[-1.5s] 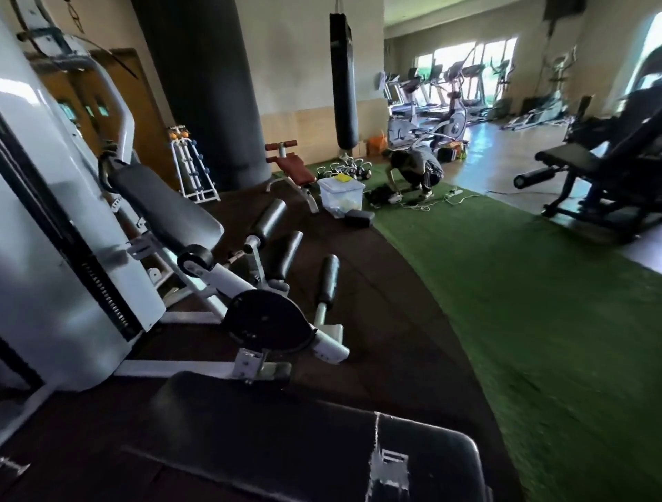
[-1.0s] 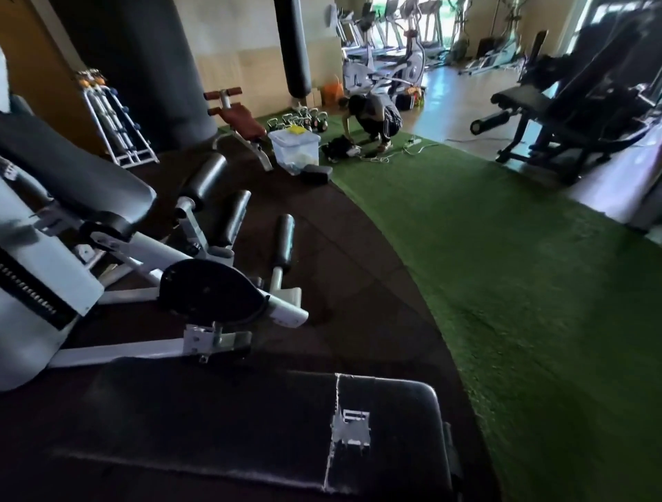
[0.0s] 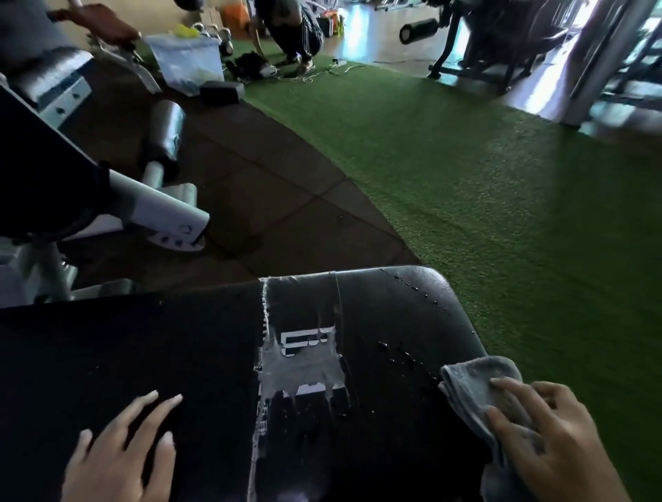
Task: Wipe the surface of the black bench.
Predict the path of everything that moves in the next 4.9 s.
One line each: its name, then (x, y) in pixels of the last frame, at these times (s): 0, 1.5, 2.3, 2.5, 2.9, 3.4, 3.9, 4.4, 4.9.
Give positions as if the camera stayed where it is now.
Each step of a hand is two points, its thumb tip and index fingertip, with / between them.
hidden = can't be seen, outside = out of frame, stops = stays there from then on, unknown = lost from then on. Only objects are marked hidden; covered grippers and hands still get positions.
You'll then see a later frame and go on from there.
grey cleaning rag: (488, 406) (482, 403) (444, 413) (404, 445) (466, 425) (413, 293) (420, 344) (372, 312) (418, 298)
right hand: (489, 414)/(483, 388) (439, 386)/(438, 351) (389, 414)/(390, 375) (365, 484)/(358, 423) (467, 463)/(442, 390) (391, 290)/(376, 265) (420, 369)/(385, 330) (348, 328)/(331, 299) (400, 307)/(384, 277)

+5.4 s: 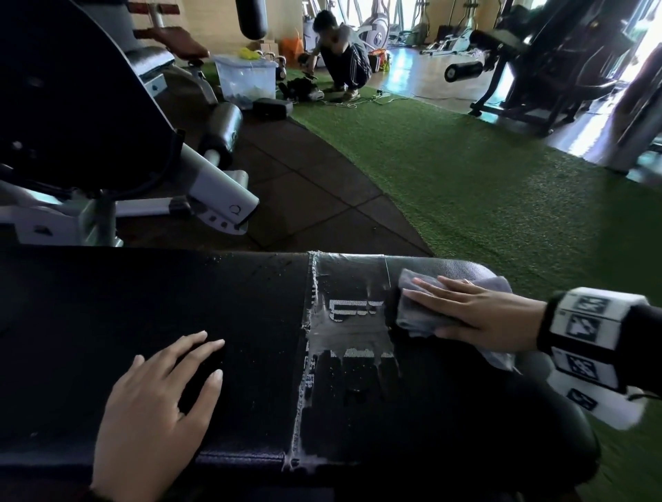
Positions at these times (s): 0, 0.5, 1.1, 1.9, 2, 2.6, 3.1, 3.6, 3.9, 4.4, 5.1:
grey cleaning rag: (447, 313) (416, 271) (308, 280) (307, 281) (322, 299) (315, 271) (365, 333) (296, 372) (375, 404) (299, 351) (333, 319)
left hand: (217, 377)/(226, 345) (120, 375)/(129, 340) (121, 379)/(128, 344) stops
right hand: (435, 335)/(405, 292) (396, 269)/(381, 244) (293, 291)/(268, 277) (294, 293)/(267, 279) (311, 318)/(276, 308) (301, 277)/(281, 260) (361, 355)/(330, 326) (282, 401)/(244, 379) (371, 416)/(339, 396) (292, 375)/(251, 358) (323, 334)/(290, 310)

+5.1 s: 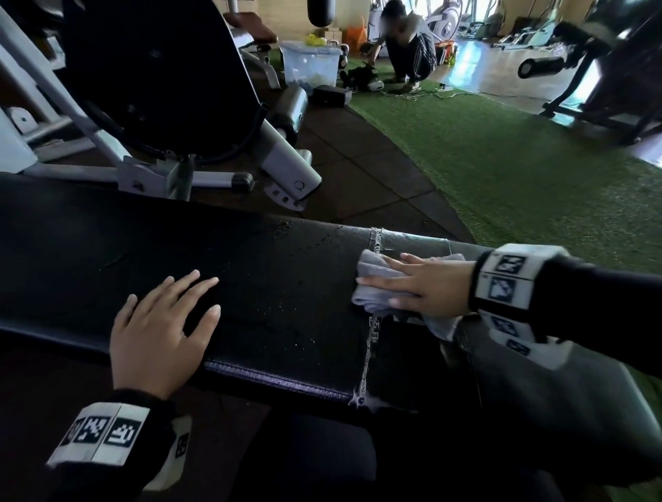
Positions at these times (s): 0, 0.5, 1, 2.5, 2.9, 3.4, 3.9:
grey cleaning rag: (398, 288) (382, 361) (422, 392) (239, 364) (218, 331) (252, 358) (272, 324)
left hand: (215, 308)/(217, 281) (282, 332)/(270, 309) (392, 389)/(348, 364) (271, 339)/(186, 341) (248, 299)/(215, 271) (266, 363)/(274, 317) (304, 302)/(299, 266)
right hand: (387, 300)/(357, 275) (378, 387)/(328, 353) (446, 411)/(418, 368) (492, 370)/(467, 338) (477, 372)/(465, 343) (484, 373)/(468, 338) (477, 372)/(467, 339)

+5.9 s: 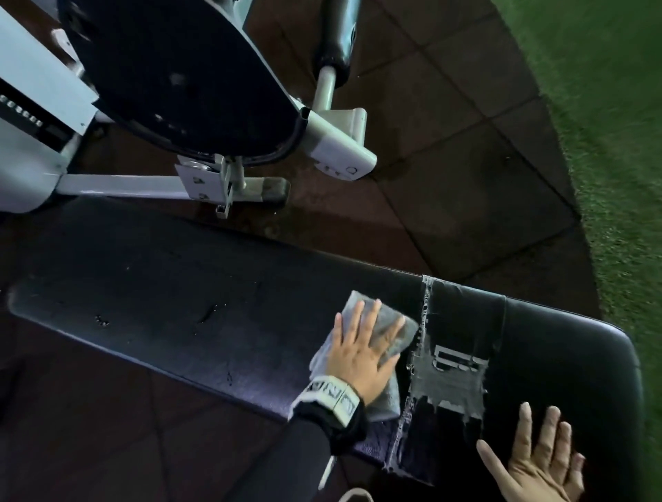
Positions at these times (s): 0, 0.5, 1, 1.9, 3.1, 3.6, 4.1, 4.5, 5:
grey cleaning rag: hidden (309, 294) (350, 363) (378, 347) (395, 279) (395, 290) (334, 272) (260, 254) (290, 291)

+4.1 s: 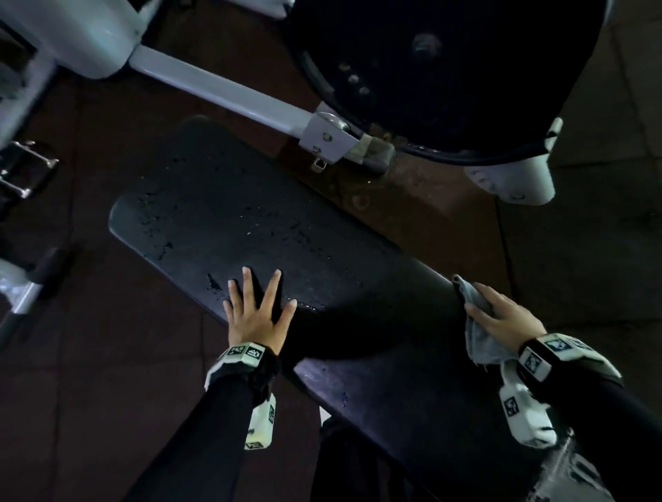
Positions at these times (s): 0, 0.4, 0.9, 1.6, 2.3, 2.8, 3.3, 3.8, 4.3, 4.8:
grey cleaning rag: (482, 326) (401, 272) (426, 328) (392, 316) (371, 292) (366, 323) (369, 390) (309, 306) (358, 384) (300, 324)
left hand: (294, 301)/(275, 270) (292, 301)/(273, 271) (290, 302)/(273, 271) (293, 303)/(275, 272) (292, 302)/(274, 271) (393, 328)/(366, 312) (395, 406)/(379, 361) (327, 295)/(307, 265) (387, 373)/(357, 342) (314, 313)/(292, 286)
right hand: (465, 304)/(469, 286) (389, 260)/(389, 233) (416, 359)/(391, 319) (383, 339)/(359, 305) (352, 306)/(341, 281) (435, 319)/(433, 287) (451, 322)/(470, 291) (444, 319)/(466, 292) stops

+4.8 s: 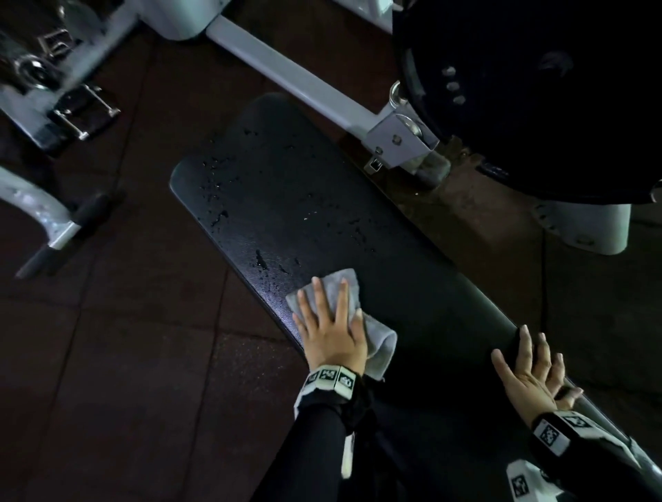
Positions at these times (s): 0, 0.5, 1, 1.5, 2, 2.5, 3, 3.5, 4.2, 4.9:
grey cleaning rag: (339, 321) (392, 379) (344, 366) (338, 364) (275, 288) (251, 229) (257, 281) (283, 249) (262, 241) (314, 242)
left hand: (356, 313)/(339, 281) (421, 377)/(406, 337) (359, 355)/(325, 332) (329, 352)/(291, 341) (265, 274)/(234, 262) (266, 212)/(250, 187) (262, 270)/(251, 245) (300, 238)/(292, 210) (277, 223)/(258, 196) (266, 207)/(261, 183)
right hand: (490, 350)/(518, 327) (490, 349)/(519, 326) (492, 352)/(519, 327) (435, 298)/(470, 282) (430, 296)/(467, 285) (432, 292)/(470, 285) (431, 293)/(467, 286) (429, 293)/(467, 284) (430, 291)/(466, 284) (348, 259)/(375, 236)

